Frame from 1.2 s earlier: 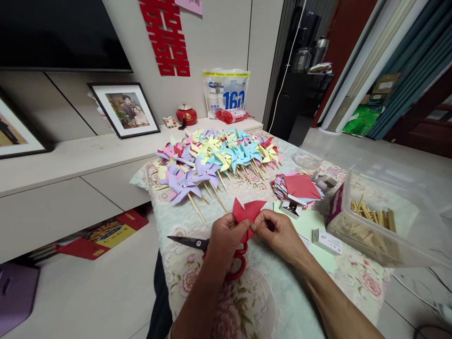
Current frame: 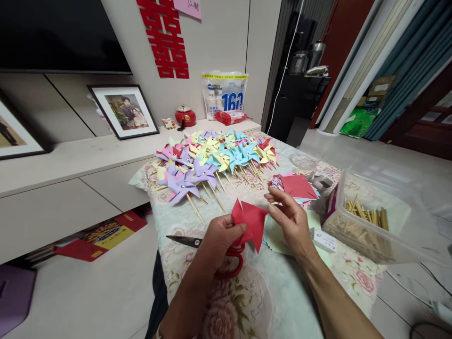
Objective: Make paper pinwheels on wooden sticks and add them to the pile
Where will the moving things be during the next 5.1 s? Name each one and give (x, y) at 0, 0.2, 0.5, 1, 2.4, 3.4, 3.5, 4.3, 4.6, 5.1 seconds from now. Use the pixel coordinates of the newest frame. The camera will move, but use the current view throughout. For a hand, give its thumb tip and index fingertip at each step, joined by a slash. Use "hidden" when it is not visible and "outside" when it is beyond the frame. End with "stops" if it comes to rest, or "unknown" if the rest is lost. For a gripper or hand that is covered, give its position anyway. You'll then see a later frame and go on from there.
red paper pinwheel: (249, 222) (251, 227) (252, 227) (254, 233) (246, 216) (239, 214) (239, 214) (243, 215) stops
left hand: (252, 225)/(251, 225) (254, 231)/(252, 232) (251, 236)/(248, 236) (249, 236)/(249, 228) (247, 214)/(246, 212) (243, 216)/(240, 216) (243, 217)/(241, 216) (246, 220)/(244, 218) (247, 221)/(246, 221) (249, 222)/(247, 222)
right hand: (268, 207)/(267, 191) (259, 217)/(255, 193) (252, 233)/(248, 200) (253, 236)/(247, 202) (259, 213)/(265, 187) (252, 227)/(245, 228) (252, 227)/(245, 227) (250, 230)/(247, 237) (252, 224)/(256, 233) (257, 228)/(258, 235)

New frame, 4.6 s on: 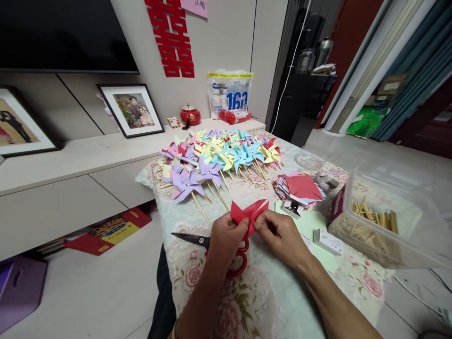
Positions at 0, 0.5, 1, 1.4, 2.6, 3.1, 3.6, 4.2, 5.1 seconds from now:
red paper pinwheel: (249, 215) (250, 215) (249, 218) (250, 217) (254, 231) (256, 232) (261, 224) (258, 218) (244, 216)
left hand: (252, 220)/(251, 220) (254, 221)/(252, 221) (254, 225)/(251, 225) (254, 224)/(251, 226) (251, 241)/(249, 242) (255, 239)/(251, 231) (256, 212)/(261, 219) (263, 217)/(260, 215) (250, 216)/(248, 214)
right hand: (257, 224)/(260, 233) (261, 227)/(262, 234) (261, 227)/(262, 234) (259, 227)/(261, 235) (256, 237)/(249, 206) (259, 239)/(249, 206) (265, 221)/(264, 191) (263, 217)/(261, 197) (255, 228)/(251, 227)

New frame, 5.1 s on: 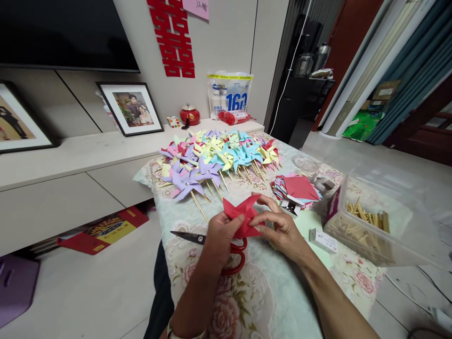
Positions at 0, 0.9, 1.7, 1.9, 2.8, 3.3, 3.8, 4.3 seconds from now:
left hand: (249, 215)/(247, 213) (250, 218)/(247, 223) (253, 222)/(251, 223) (253, 222)/(251, 223) (254, 222)/(252, 224) (254, 223)/(252, 224) (249, 217)/(247, 215) (246, 214)/(242, 212)
right hand: (254, 227)/(249, 226) (253, 225)/(256, 229) (257, 230)/(260, 233) (257, 231)/(260, 234) (258, 228)/(258, 232) (257, 228)/(258, 233) (254, 223)/(254, 225) (295, 208)/(291, 211)

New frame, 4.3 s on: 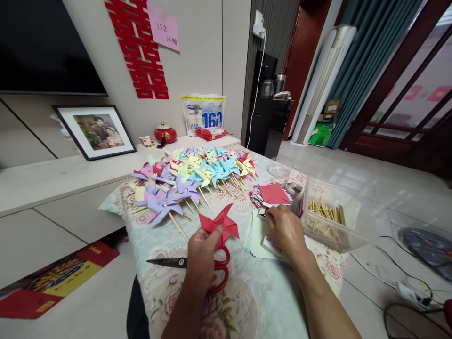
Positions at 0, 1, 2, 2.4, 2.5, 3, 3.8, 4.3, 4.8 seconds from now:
right hand: (271, 214)/(268, 217) (271, 212)/(268, 216) (274, 214)/(270, 217) (271, 212)/(269, 216) (271, 210)/(270, 214) (256, 214)/(257, 217) (236, 225)/(240, 227) (241, 217)/(242, 217) (245, 212)/(247, 214)

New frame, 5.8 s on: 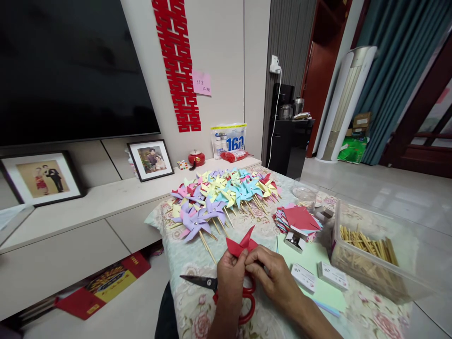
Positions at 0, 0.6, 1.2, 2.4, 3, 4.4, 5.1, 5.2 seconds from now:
right hand: (248, 262)/(247, 272) (251, 260)/(250, 270) (251, 259)/(250, 268) (263, 245)/(264, 250) (262, 246)/(261, 252) (258, 247)/(258, 254) stops

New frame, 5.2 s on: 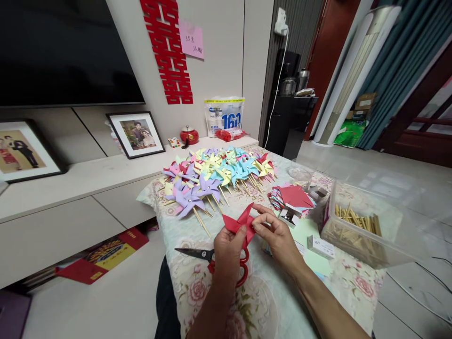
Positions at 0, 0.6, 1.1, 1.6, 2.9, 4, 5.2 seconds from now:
left hand: (249, 225)/(246, 224) (252, 228)/(250, 227) (252, 228)/(249, 229) (252, 229)/(248, 233) (254, 227)/(254, 225) stops
right hand: (253, 223)/(253, 228) (251, 225)/(250, 229) (252, 226)/(253, 232) (253, 227)/(254, 234) (251, 226)/(254, 227) (251, 226)/(259, 229) (252, 223)/(258, 202)

